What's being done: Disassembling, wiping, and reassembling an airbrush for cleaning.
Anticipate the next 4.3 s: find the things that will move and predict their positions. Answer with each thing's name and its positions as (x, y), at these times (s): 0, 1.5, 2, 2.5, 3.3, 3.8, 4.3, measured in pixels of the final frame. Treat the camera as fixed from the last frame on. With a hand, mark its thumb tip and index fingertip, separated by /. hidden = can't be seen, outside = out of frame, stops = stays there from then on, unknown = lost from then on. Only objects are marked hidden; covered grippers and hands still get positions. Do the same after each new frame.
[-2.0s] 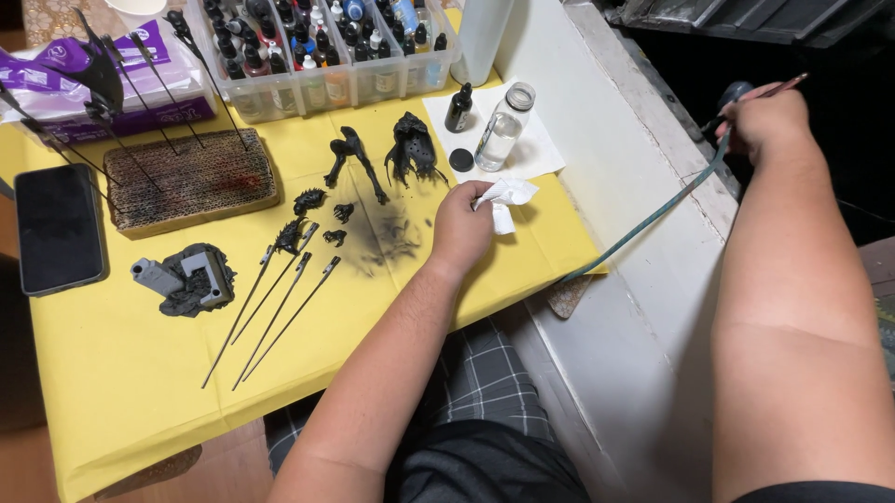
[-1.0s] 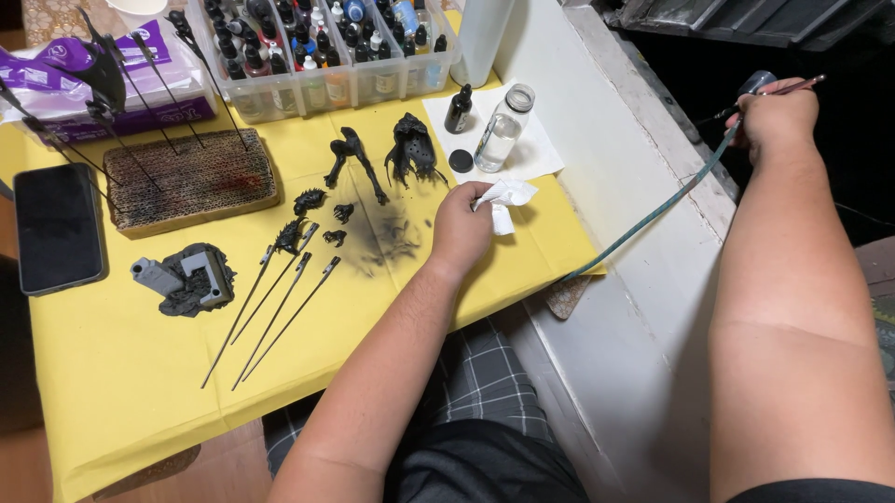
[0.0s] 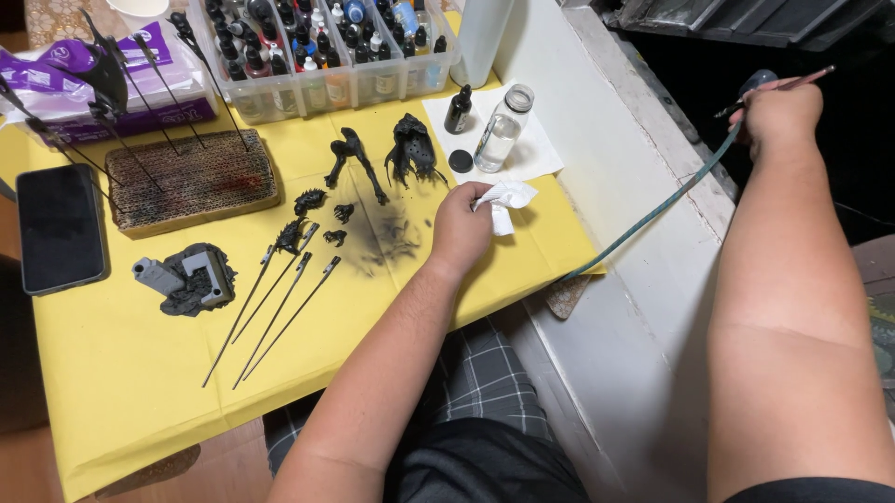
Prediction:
silver and pink airbrush with paint cup: (766, 89) (541, 253) (534, 259) (505, 260) (472, 258) (471, 252) (460, 262)
crumpled white tissue: (505, 200) (529, 211) (542, 214) (494, 214) (437, 238) (429, 246) (412, 266)
left hand: (484, 204)/(498, 192) (495, 211)/(504, 199) (514, 225)/(537, 217) (482, 230)/(473, 229) (433, 255)/(431, 264) (451, 288)/(418, 284) (425, 308)/(395, 285)
right hand: (757, 102)/(762, 88) (534, 242)/(516, 247) (528, 253)/(511, 261) (503, 261)/(484, 268) (473, 267)/(458, 275) (475, 265)/(461, 273) (469, 278)/(453, 283)

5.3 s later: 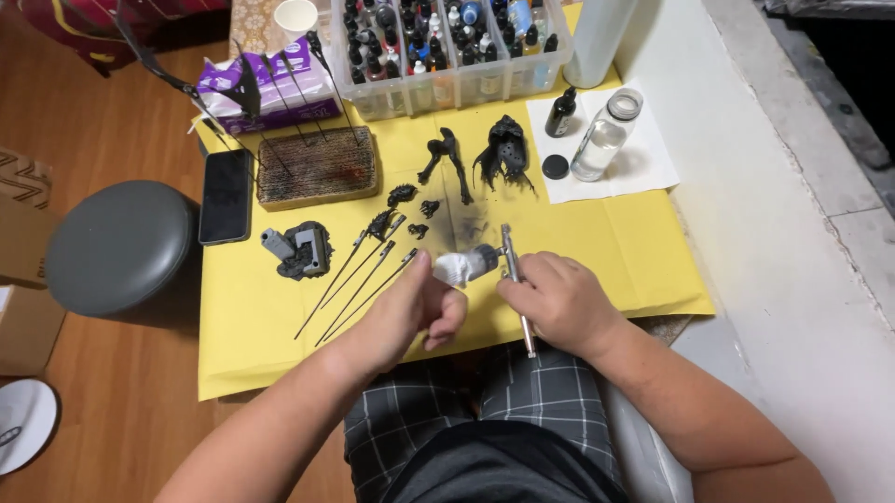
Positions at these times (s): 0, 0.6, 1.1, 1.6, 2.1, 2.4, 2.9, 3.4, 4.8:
silver and pink airbrush with paint cup: (513, 268) (510, 266) (510, 270) (509, 275) (503, 274) (514, 279) (510, 284) (510, 266) (485, 228)
crumpled white tissue: (453, 267) (454, 262) (453, 272) (452, 278) (440, 276) (448, 277) (450, 291) (454, 266) (427, 236)
left hand: (425, 254)/(438, 331) (437, 264)/(466, 281) (431, 267)/(475, 275) (432, 273)/(449, 302) (444, 291)/(459, 299) (455, 324)/(451, 303) (450, 332)/(458, 296) (459, 314)/(440, 296) (432, 253)/(436, 281)
right hand: (516, 284)/(505, 286) (511, 281)/(503, 281) (513, 286)/(500, 285) (515, 296)/(502, 293) (506, 294)/(494, 290) (515, 301)/(500, 299) (515, 308)/(499, 307) (509, 280)/(494, 278) (490, 242)/(479, 245)

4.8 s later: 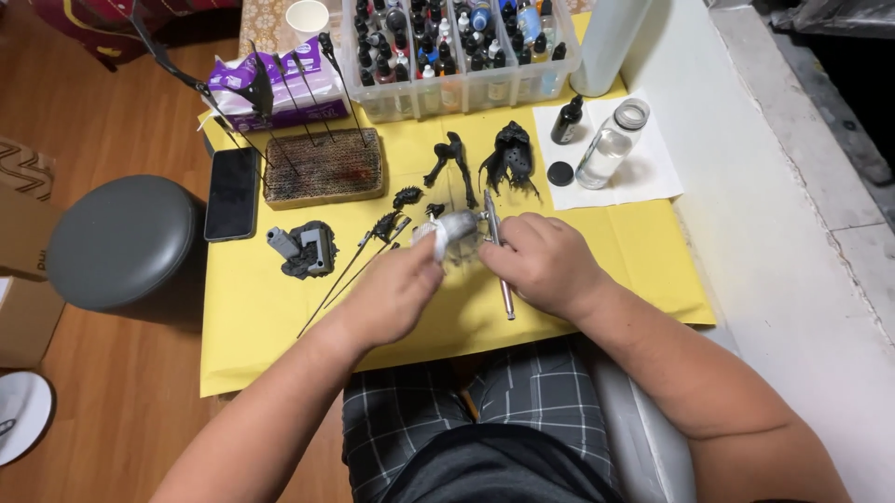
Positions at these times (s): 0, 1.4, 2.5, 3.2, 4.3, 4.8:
silver and pink airbrush with paint cup: (494, 231) (506, 232) (643, 290) (611, 265) (631, 243) (578, 268)
crumpled white tissue: (436, 236) (423, 239) (492, 242) (545, 259) (556, 244) (539, 241)
left hand: (441, 254)/(443, 281) (421, 244)/(419, 265) (482, 251)/(484, 268) (540, 264)/(542, 250) (510, 252)/(523, 230) (549, 265)/(552, 255)
right hand: (499, 244)/(487, 247) (507, 249)/(503, 255) (619, 302)/(617, 317) (583, 289)/(606, 278) (592, 253)/(621, 250) (557, 276)/(559, 283)

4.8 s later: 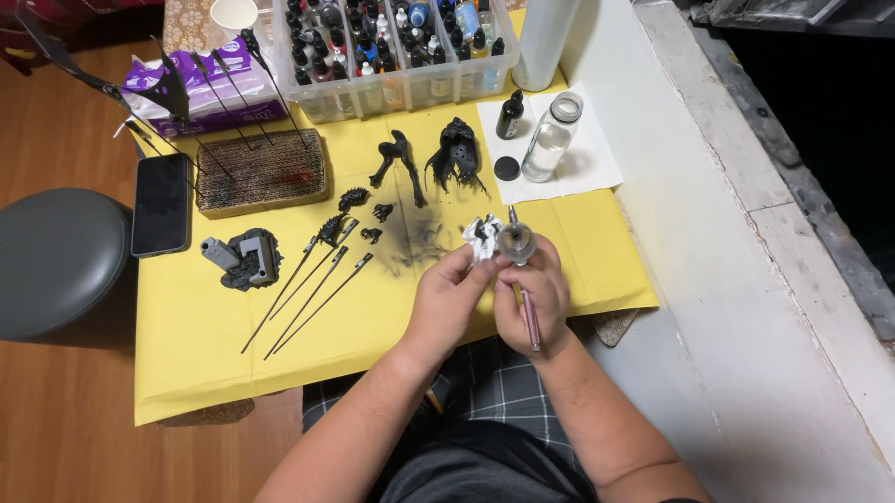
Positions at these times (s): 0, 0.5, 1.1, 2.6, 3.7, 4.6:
silver and pink airbrush with paint cup: (520, 261) (543, 235) (532, 232) (497, 258) (478, 252) (475, 247)
crumpled white tissue: (482, 238) (482, 253) (484, 257) (462, 231) (437, 243) (425, 251)
left hand: (494, 261)/(497, 251) (480, 249)/(484, 254) (493, 276)/(486, 254) (445, 235)/(455, 233) (441, 252)/(451, 236) (424, 247)/(449, 249)
right hand: (501, 270)/(502, 278) (504, 258)/(533, 255) (500, 255)/(533, 250) (480, 263)/(486, 282) (461, 266)/(473, 279) (459, 270)/(472, 272)

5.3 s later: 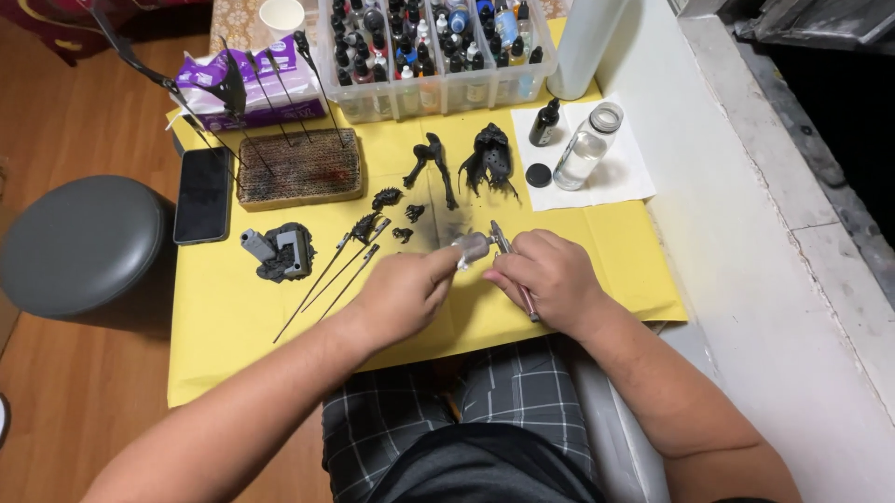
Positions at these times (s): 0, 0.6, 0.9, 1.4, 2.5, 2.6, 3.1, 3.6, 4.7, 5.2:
silver and pink airbrush with paint cup: (505, 251) (514, 260) (542, 234) (562, 248) hidden hidden outside outside (609, 227) (600, 232)
crumpled white tissue: (460, 257) (456, 246) (476, 237) (479, 251) (521, 243) (529, 255) (546, 276) (527, 218) (519, 229) (519, 229)
left hand: (456, 268)/(466, 266) (440, 248)/(466, 250) (455, 243)/(457, 242) (458, 256)/(460, 254) (516, 254)/(503, 259) (525, 275)/(525, 264) (524, 279)/(527, 289) (508, 226)/(514, 235) (502, 279)/(504, 277) (537, 208)/(532, 198)
right hand: (489, 271)/(502, 271) (500, 280)/(509, 281) (528, 254)/(536, 258) (562, 269)/(557, 270) outside outside outside outside (610, 256)/(598, 231) (604, 201)/(638, 156)

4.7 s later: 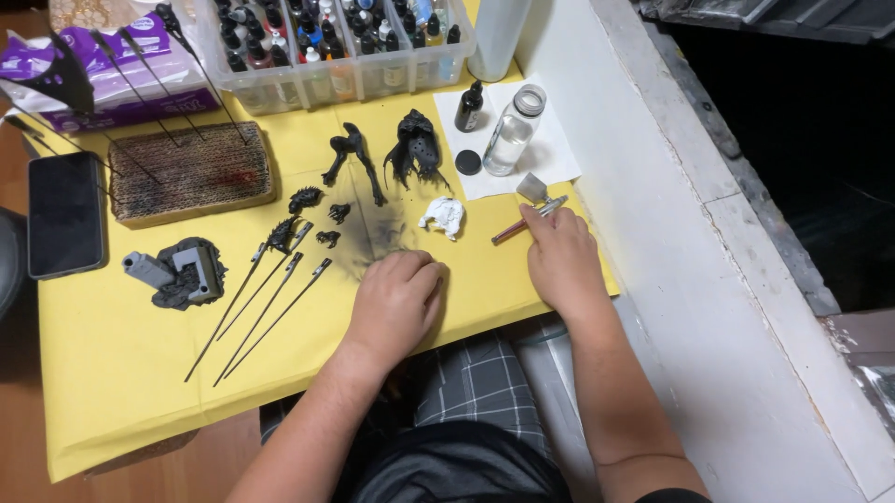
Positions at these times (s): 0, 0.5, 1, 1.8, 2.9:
round black bottle cap: (467, 162) (467, 162) (494, 140) (540, 102) (541, 108)
left hand: (437, 278)/(438, 275) (465, 199)/(459, 189) (465, 160)/(461, 159) (523, 116)/(523, 109) (522, 118)/(526, 114)
right hand: (541, 241)/(527, 216) (531, 187)/(559, 139) (494, 159)/(523, 103) (500, 147)/(519, 133) (505, 149)/(515, 137)

